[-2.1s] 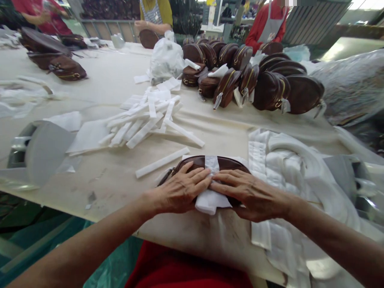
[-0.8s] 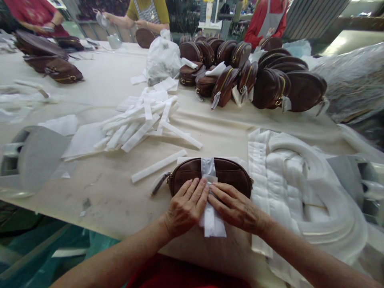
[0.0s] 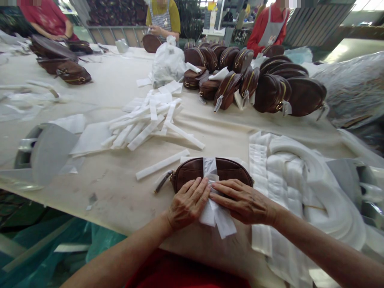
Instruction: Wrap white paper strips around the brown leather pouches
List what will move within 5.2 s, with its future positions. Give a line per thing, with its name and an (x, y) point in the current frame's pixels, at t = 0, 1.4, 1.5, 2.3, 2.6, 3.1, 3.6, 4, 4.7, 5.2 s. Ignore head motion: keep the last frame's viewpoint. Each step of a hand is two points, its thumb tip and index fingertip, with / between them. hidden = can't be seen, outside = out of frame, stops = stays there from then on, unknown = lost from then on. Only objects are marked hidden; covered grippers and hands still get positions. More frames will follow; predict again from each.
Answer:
white paper wrapping strip: (215, 202) (218, 197) (217, 196) (215, 185) (214, 180) (214, 184) (215, 183) (218, 191) (216, 203) (219, 206)
left hand: (204, 198)/(211, 186) (207, 205)/(218, 198) (206, 196)/(215, 188) (223, 216)/(224, 197) (227, 219)/(224, 197) (226, 242)/(222, 196) (226, 213)/(223, 198) (224, 213)/(222, 201) (217, 211)/(222, 206) (217, 211)/(222, 206)
right hand: (228, 203)/(211, 195) (231, 208)/(217, 198) (231, 208)/(217, 198) (227, 222)/(219, 199) (227, 213)/(219, 199) (226, 214)/(219, 200) (226, 212)/(220, 196) (243, 233)/(228, 227) (230, 264)/(218, 257) (240, 263)/(224, 253)

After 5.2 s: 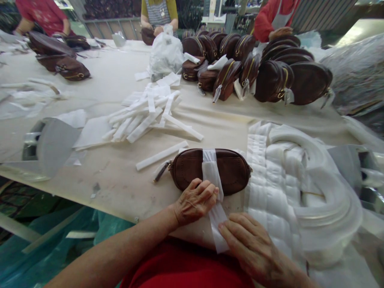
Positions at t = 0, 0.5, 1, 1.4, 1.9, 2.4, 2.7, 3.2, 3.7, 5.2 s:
brown oval leather pouch: (209, 171) (210, 168) (210, 166) (209, 164) (209, 166) (208, 169) (202, 167) (204, 168) (203, 170) (209, 169)
white paper wrapping strip: (214, 192) (209, 174) (210, 170) (209, 162) (209, 165) (211, 169) (211, 167) (214, 168) (214, 168) (211, 168)
left hand: (213, 197)/(218, 192) (207, 206)/(212, 200) (208, 203)/(205, 205) (211, 194)/(217, 186) (215, 194)/(215, 183) (216, 193)/(215, 181) (215, 190)/(219, 182) (217, 191)/(220, 181) (216, 191)/(220, 182) (213, 193)/(214, 185)
right hand: (232, 240)/(218, 233) (220, 182)/(212, 188) (217, 171)/(210, 174) (211, 169)/(211, 174) (212, 166)/(213, 169) unknown

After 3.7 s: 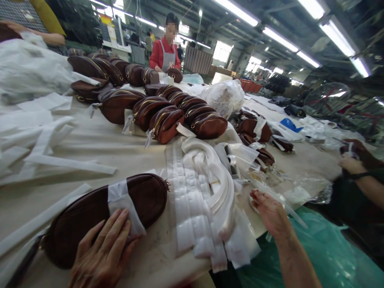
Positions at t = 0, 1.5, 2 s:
brown oval leather pouch: (108, 218) (124, 209) (111, 215)
white paper wrapping strip: (124, 207) (125, 207) (118, 214)
right hand: (259, 192)/(257, 192) (121, 200)/(120, 190) (122, 198)/(112, 202)

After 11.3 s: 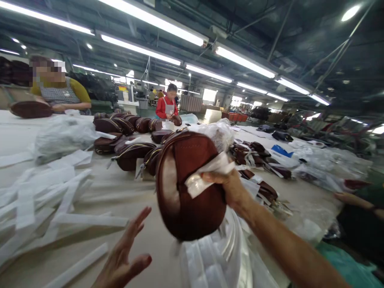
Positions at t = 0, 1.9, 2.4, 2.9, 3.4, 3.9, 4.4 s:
brown oval leather pouch: (191, 186) hidden hidden (130, 256) (132, 256) (142, 253) (147, 253)
thin translucent paper strip: hidden hidden (236, 147) (209, 185) (169, 241) (173, 215) hidden
right hand: (204, 176)/(213, 159) (240, 160)/(240, 161) (242, 134)/(243, 137) unknown

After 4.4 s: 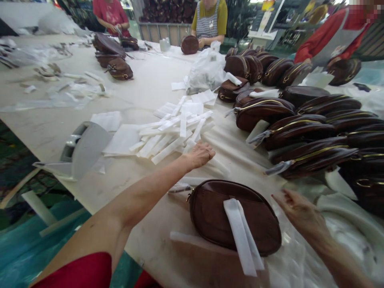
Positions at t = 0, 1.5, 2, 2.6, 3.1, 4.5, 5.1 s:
brown oval leather pouch: (235, 217) (232, 227) (227, 234) (228, 249) (234, 253) (230, 209) (228, 197)
narrow white foam strip: (211, 162) hidden hidden (260, 214) (274, 224) (263, 183) hidden
left hand: (209, 156)/(209, 159) (231, 191)/(224, 184) (236, 200)/(226, 199) (237, 210)/(231, 205) (238, 215)/(239, 184) (233, 187)/(227, 183) (235, 181)/(229, 179)
right hand: (275, 194)/(278, 194) (240, 197)/(233, 194) (252, 204)/(244, 201) (274, 212)/(282, 220) (239, 200)/(243, 199) (238, 209)/(234, 199) (232, 273)/(232, 254)

